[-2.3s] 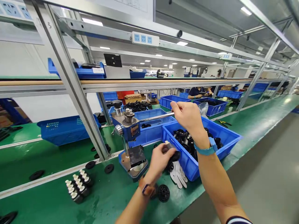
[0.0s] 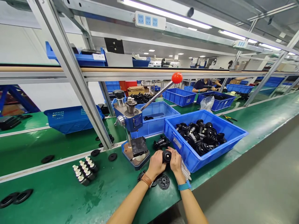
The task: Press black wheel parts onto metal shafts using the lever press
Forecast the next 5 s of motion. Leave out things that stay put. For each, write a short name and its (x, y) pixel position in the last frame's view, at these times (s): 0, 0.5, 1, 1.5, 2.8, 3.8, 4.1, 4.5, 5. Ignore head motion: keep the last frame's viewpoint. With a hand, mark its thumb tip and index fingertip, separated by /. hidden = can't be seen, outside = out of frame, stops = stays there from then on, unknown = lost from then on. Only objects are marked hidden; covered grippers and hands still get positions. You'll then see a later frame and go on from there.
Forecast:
press lever with red knob: (160, 94) (160, 94) (170, 108) (170, 125) (161, 93) (161, 93) (161, 93) (161, 93) (166, 116)
black wheel and shaft assembly: (166, 156) (145, 149) (137, 142) (136, 142) hidden hidden hidden hidden hidden
black wheel and shaft assembly: hidden hidden hidden hidden hidden (162, 145) (164, 145) (135, 144) (136, 141)
left hand: (163, 160)/(165, 156) (147, 151)/(145, 150) (140, 138)/(136, 139) (139, 138)/(133, 142) (161, 143)/(162, 140) (159, 144)/(159, 141) (163, 146)/(164, 142) (136, 138)/(137, 136) (138, 137)/(140, 134)
right hand: (173, 150)/(164, 151) (175, 131)/(171, 124) (178, 93)/(177, 102) (184, 120)/(181, 126) (167, 146)/(164, 142) (166, 147)/(165, 139) (167, 146)/(165, 140) (163, 117)/(166, 107) (182, 105)/(179, 111)

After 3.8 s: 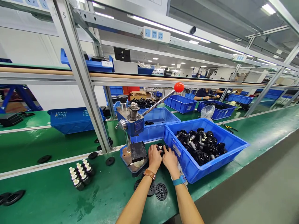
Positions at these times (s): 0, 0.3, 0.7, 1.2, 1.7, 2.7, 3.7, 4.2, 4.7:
press lever with red knob: (162, 100) (162, 100) (162, 100) (167, 122) (167, 130) (163, 100) stops
black wheel and shaft assembly: (161, 151) (164, 151) (134, 149) (136, 146) (136, 146) hidden hidden hidden hidden
black wheel and shaft assembly: hidden hidden hidden hidden hidden hidden (154, 169) (147, 182) (145, 189)
left hand: (158, 150)/(158, 147) (163, 153)/(163, 149) (136, 143)/(137, 140) (138, 142)/(140, 139) (139, 142)/(140, 139) (169, 138)/(169, 134) (159, 172)/(159, 167) (150, 190)/(150, 179) (145, 201)/(146, 191)
right hand: (166, 154)/(164, 145) (166, 153)/(165, 146) (164, 123)/(168, 114) (184, 113)/(180, 118) (185, 131)/(180, 133) (180, 161)/(176, 159) (168, 158)/(163, 149) (149, 193)/(145, 170) (145, 205)/(143, 175)

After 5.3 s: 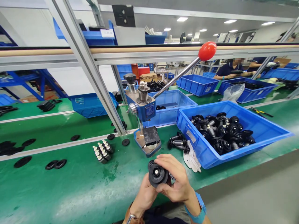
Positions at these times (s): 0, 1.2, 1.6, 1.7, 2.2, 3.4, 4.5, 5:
press lever with red knob: (182, 73) (186, 115) (185, 116) (186, 117) (175, 79) (175, 79) (187, 113) (187, 115)
black wheel and shaft assembly: (158, 175) (147, 131) (146, 131) (147, 132) (201, 123) hidden hidden hidden
black wheel and shaft assembly: hidden hidden hidden hidden hidden (176, 143) (148, 130) (149, 129)
left hand: (161, 183)/(162, 175) (152, 127)/(144, 130) (152, 127)/(145, 131) (151, 127)/(145, 131) (198, 122)/(196, 122) (173, 148)/(176, 144) (149, 128)/(150, 125) (149, 128)/(150, 125)
right hand: (156, 188)/(155, 162) (204, 109)/(201, 122) (205, 113)/(199, 121) (205, 112)/(199, 121) (238, 133)/(224, 131) (180, 147)/(178, 138) (204, 111)/(200, 122) (208, 110)/(201, 118)

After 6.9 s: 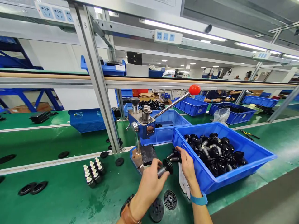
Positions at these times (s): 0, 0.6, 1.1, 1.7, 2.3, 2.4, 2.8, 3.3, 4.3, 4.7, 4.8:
press lever with red knob: (175, 103) (185, 121) (181, 134) (174, 103) (174, 103) (174, 103) (174, 103) (176, 103) (180, 131) (177, 131) (181, 123)
black wheel and shaft assembly: (165, 169) (147, 148) (146, 148) (194, 148) hidden hidden hidden hidden hidden hidden hidden
black wheel and shaft assembly: hidden hidden hidden hidden hidden hidden (174, 171) (148, 148) (147, 146) (146, 148) (151, 152)
left hand: (165, 169)/(163, 164) (150, 146)/(146, 146) (150, 146)/(146, 148) (194, 145)/(193, 147) (175, 158)/(177, 158) (175, 158)/(177, 157) (170, 172)/(171, 170) (150, 145)/(148, 146) (151, 143)/(145, 147) (151, 143)/(145, 147) (156, 144)/(151, 149)
right hand: (182, 150)/(175, 146) (198, 110)/(196, 116) (196, 133)/(194, 137) (220, 162)/(211, 159) (184, 161)/(179, 160) (180, 156)/(177, 154) (180, 153)/(174, 153) (192, 91)/(197, 81) (199, 132)/(194, 136) (200, 130)/(195, 132) (214, 133)/(210, 129)

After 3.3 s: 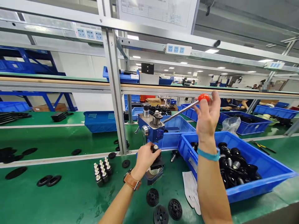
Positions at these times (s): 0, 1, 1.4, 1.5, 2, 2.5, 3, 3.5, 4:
press lever with red knob: (185, 110) (187, 138) (185, 137) (189, 130) (181, 109) (181, 109) (184, 109) (188, 139) (187, 138)
black wheel and shaft assembly: (175, 155) (175, 155) (175, 155) (175, 155) (182, 161) (186, 165) (157, 152) (156, 149) (159, 151)
left hand: (157, 150)/(155, 150) (158, 147)/(152, 151) (158, 147)/(152, 151) (163, 149)/(158, 153) (188, 154)/(192, 150) (180, 167)/(180, 165) (158, 148)/(155, 149) (157, 147)/(151, 151) (158, 147)/(152, 152)
right hand: (201, 100)/(206, 91) (207, 139)/(202, 143) (208, 137)/(203, 139) (222, 142)/(218, 137) (196, 191)/(190, 190) (197, 172)/(191, 171) (209, 88)/(204, 89) (205, 138)/(201, 144) (207, 137)/(202, 142)

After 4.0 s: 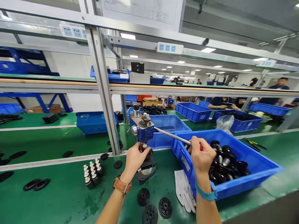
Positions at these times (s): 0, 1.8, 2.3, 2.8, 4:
press lever with red knob: (178, 138) (163, 121) (163, 121) (163, 121) hidden
black wheel and shaft assembly: hidden hidden (169, 123) (156, 143) hidden
bunch of black wheel assemblies: hidden (160, 132) (160, 132) (160, 132) (160, 140)

